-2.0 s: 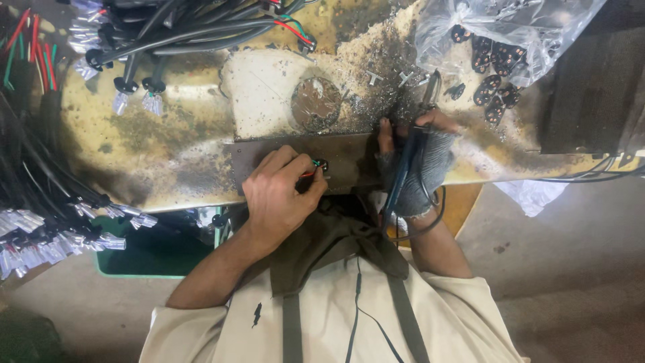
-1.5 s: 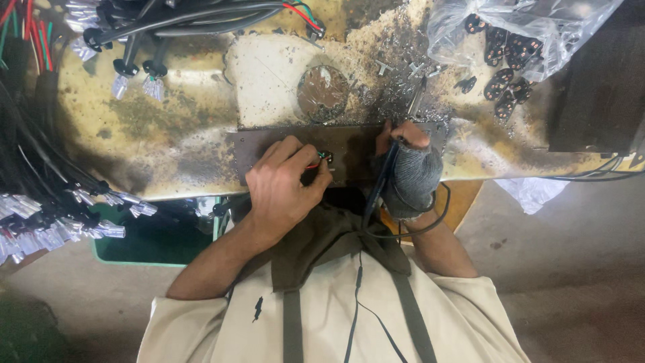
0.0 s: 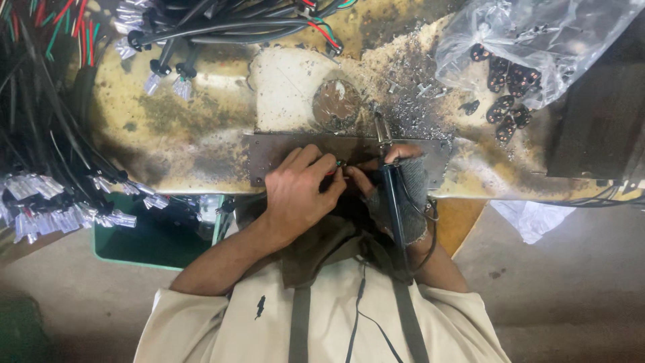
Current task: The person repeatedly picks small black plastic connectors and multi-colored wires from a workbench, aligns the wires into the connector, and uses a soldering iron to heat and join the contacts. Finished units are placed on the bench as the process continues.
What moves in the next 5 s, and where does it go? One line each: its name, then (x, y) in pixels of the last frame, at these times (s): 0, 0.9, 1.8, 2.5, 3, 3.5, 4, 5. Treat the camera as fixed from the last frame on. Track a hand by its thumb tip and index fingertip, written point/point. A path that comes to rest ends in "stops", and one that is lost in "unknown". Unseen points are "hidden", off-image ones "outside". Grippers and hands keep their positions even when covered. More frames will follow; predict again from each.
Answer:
blue-handled soldering iron: (390, 187) (359, 188) (376, 191) (365, 194) (359, 196) (361, 200) (359, 204) (352, 209)
black cable with colored wires: hidden hidden (298, 206) (286, 190) (283, 189) (298, 197) (286, 197) (277, 165)
small round black connector: (352, 169) (311, 163) (296, 186) stops
left hand: (338, 172)/(328, 173) (122, 83)/(38, 33) (270, 213)/(274, 204) (307, 191)/(303, 185) (295, 182)/(292, 181) (308, 204)/(299, 192) (304, 190)/(296, 186) (288, 157)/(283, 150)
right hand: (351, 168)/(366, 169) (328, 160)/(362, 157) (345, 165)/(370, 160) (325, 179)/(359, 167) (321, 180)/(342, 169) (322, 187)/(357, 171) (324, 191)/(342, 182) (324, 204)/(344, 186)

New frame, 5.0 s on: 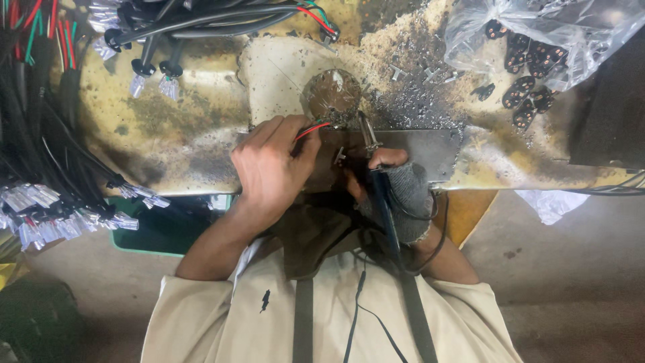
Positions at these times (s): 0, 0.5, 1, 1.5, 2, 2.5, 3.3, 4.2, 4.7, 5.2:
blue-handled soldering iron: (381, 187) (382, 192) (381, 188) (400, 228) (417, 220) (400, 233) (410, 232) (407, 236) (401, 239) (412, 231)
black cable with colored wires: (299, 141) (313, 177) (313, 175) (317, 177) (315, 178) (326, 180) stops
left hand: (311, 131)/(305, 124) (338, 168)/(336, 162) (337, 166)/(336, 160) (340, 169)/(335, 162) (340, 169)/(335, 166) (344, 174)/(333, 171) (345, 180)/(337, 174) stops
right hand: (350, 182)/(372, 161) (348, 172)/(376, 157) (355, 184)/(377, 159) (381, 192)/(390, 189) (396, 196)/(407, 191) (379, 202)/(387, 200) (390, 206)/(397, 204) (389, 212)/(397, 210) (385, 214)/(392, 211) (388, 200)/(397, 208)

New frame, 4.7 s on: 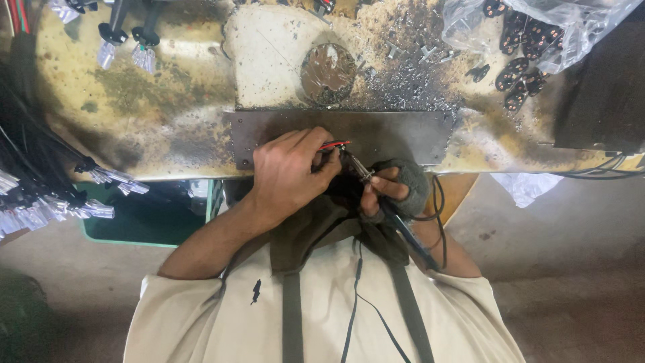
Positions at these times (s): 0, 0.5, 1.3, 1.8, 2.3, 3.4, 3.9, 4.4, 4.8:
blue-handled soldering iron: (390, 210) (400, 205) (386, 173) (382, 170) (390, 164) (384, 161) (377, 168) (361, 166) (343, 165)
black cable with colored wires: (317, 152) (315, 152) (318, 152) (319, 151) (316, 151) (289, 134) (296, 139) (292, 157) (287, 157)
small round black connector: (341, 146) (341, 146) (341, 146) (341, 146) (341, 146) (319, 121) (329, 128) (317, 127) (320, 136)
left hand: (333, 154)/(325, 148) (333, 151)/(323, 145) (329, 160)/(319, 142) (331, 158)/(322, 138) (328, 144)/(326, 129) (305, 106)/(297, 113) (319, 118)/(313, 118) (321, 143)/(318, 141) (320, 152)/(319, 153)
right hand: (373, 186)/(381, 182) (375, 174)/(385, 182) (341, 152)/(380, 138) (340, 145)/(342, 141) (351, 137)/(364, 130) (340, 134)/(355, 131) (331, 151)/(334, 140) (325, 145)/(353, 131) (325, 157)/(339, 142)

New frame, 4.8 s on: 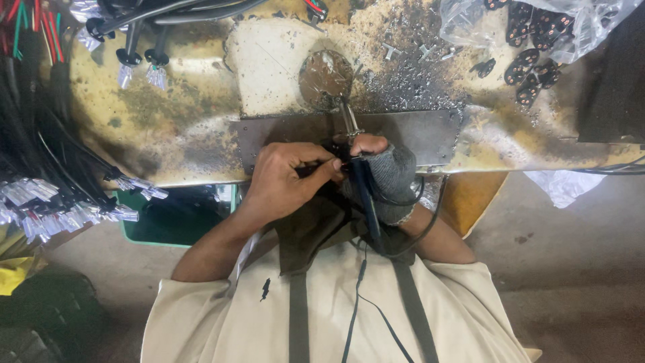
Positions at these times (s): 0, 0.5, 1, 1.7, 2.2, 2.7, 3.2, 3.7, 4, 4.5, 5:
blue-handled soldering iron: (361, 173) (373, 179) (378, 181) (397, 193) (394, 220) (398, 220) (410, 214) (430, 208) (429, 209) (432, 206) (415, 219)
black cable with colored wires: (307, 169) (303, 167) (320, 173) (322, 175) (325, 174) (325, 176) stops
right hand: (344, 167)/(357, 152) (348, 166)/(363, 149) (347, 170)/(365, 153) (371, 168)/(389, 155) (372, 196)/(381, 193) (377, 191)/(389, 185) (380, 188)/(390, 181) (388, 181)/(396, 176) (390, 186)/(398, 179) (388, 182)/(399, 178) (381, 192)/(388, 187)

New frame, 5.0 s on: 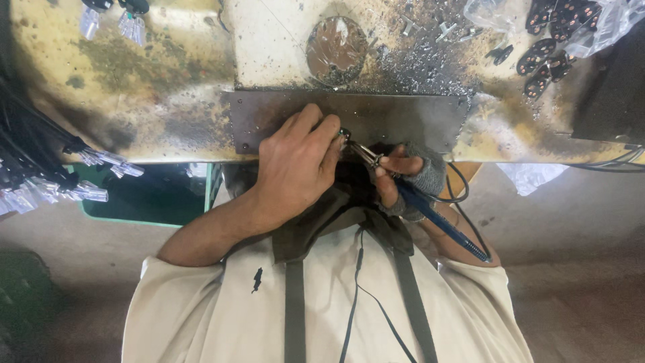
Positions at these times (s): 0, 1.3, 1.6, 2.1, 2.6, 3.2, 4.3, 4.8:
blue-handled soldering iron: (415, 200) (459, 177) (470, 105) (463, 155) (412, 164) (443, 132) (394, 147) (398, 140)
black cable with colored wires: (326, 154) (325, 152) (327, 148) (330, 140) (332, 136) (336, 132) (323, 129) outside
small round black connector: (344, 134) (342, 137) (342, 134) (345, 127) (346, 125) (348, 119) (345, 115) (330, 23)
small round black connector: hidden hidden hidden (419, 109) (415, 105) (410, 99) hidden (354, 109)
left hand: (340, 141)/(333, 133) (337, 141)/(331, 135) (337, 138)/(331, 132) (340, 131)/(332, 125) (340, 129)/(334, 119) (345, 125)/(336, 116) (340, 120)/(320, 106) (232, 9)/outside
right hand: (382, 170)/(389, 165) (409, 148)/(420, 134) (542, 50)/(517, 45) (424, 102)/(469, 86) (418, 145)/(406, 108) (395, 104)/(447, 76) (357, 120)/(396, 110) (357, 118)/(397, 111)

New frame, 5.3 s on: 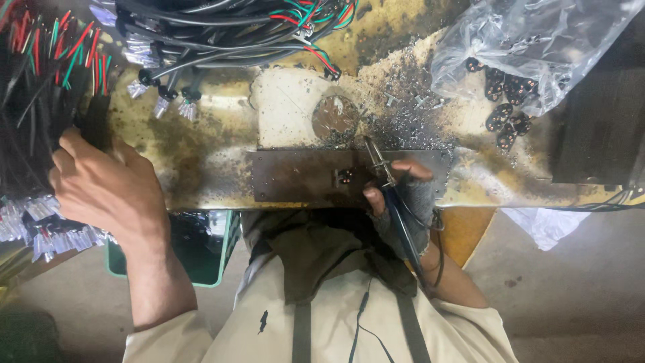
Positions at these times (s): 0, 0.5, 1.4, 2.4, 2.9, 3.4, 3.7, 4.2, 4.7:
blue-handled soldering iron: (395, 210) (405, 209) (413, 211) (406, 202) (403, 201) (404, 201) (399, 205) (383, 209) (397, 240)
black cable with colored wires: hidden (81, 147) (339, 207) (323, 203) (320, 193) (322, 197) (305, 161) (315, 180) (320, 192)
left hand: (110, 157)/(81, 146) (93, 186)/(75, 154) (344, 216)/(338, 204) (342, 197)/(342, 191) (338, 183)/(332, 177) (346, 187)/(340, 182) (318, 149)/(312, 150) (334, 171)/(323, 176) (339, 184)/(333, 181)
right hand: (368, 184)/(396, 168) (383, 187)/(399, 169) (369, 188)/(370, 183) (364, 187)/(396, 169) (362, 189)/(392, 173) (362, 184)/(386, 173) (366, 182)/(397, 172) (351, 190)/(379, 177) (372, 215)/(384, 212)

